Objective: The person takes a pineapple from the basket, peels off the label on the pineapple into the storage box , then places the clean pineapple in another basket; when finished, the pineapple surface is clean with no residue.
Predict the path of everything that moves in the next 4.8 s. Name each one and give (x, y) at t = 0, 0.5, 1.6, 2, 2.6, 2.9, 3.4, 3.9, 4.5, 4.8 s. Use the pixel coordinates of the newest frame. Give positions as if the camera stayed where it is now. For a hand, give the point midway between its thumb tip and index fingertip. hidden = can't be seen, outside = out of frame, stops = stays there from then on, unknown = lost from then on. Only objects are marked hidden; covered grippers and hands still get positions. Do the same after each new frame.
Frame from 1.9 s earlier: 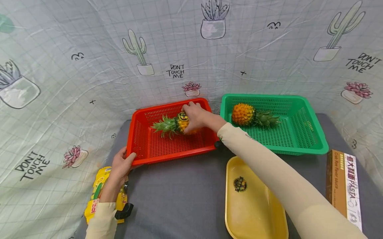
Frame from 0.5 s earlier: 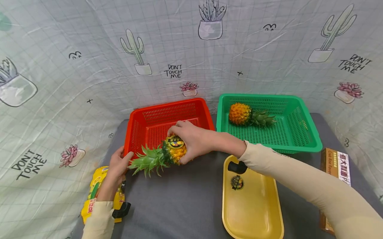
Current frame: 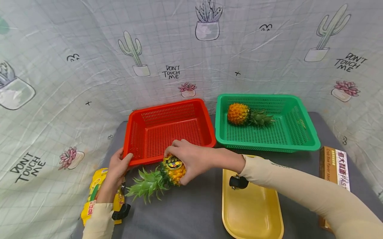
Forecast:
small pineapple with green crown: (169, 173) (174, 185) (176, 187) (177, 187) (178, 186) (177, 187) (178, 186) (180, 183) stops
round black and yellow label: (174, 163) (178, 175) (181, 177) (181, 178) (181, 177) (181, 178) (182, 179) stops
left hand: (130, 151) (130, 151) (130, 150) (124, 149) (170, 180) (173, 183) (177, 185) (181, 184) stops
right hand: (171, 171) (177, 182) (177, 187) (177, 184) (179, 185) (180, 184) (182, 184) (181, 179) (181, 176) (181, 176)

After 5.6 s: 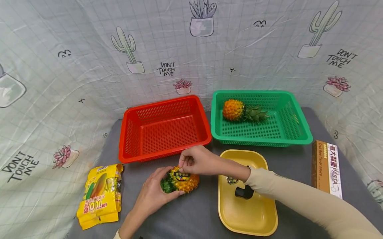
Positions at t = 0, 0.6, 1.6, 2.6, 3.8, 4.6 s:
round black and yellow label: (182, 175) (207, 175) (234, 198) stops
right hand: (180, 171) (204, 171) (232, 195) (230, 194) (200, 181) (179, 179)

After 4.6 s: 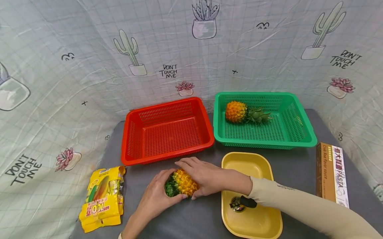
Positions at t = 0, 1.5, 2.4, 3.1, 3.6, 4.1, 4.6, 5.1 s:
small pineapple with green crown: (180, 184) (180, 187) (179, 187) (182, 187) (191, 177) (216, 143) (244, 117) (260, 117)
left hand: (180, 184) (127, 140) (125, 146) stops
right hand: (182, 182) (184, 185) (183, 185) (186, 184) (195, 175) (220, 143) (248, 117) (262, 118)

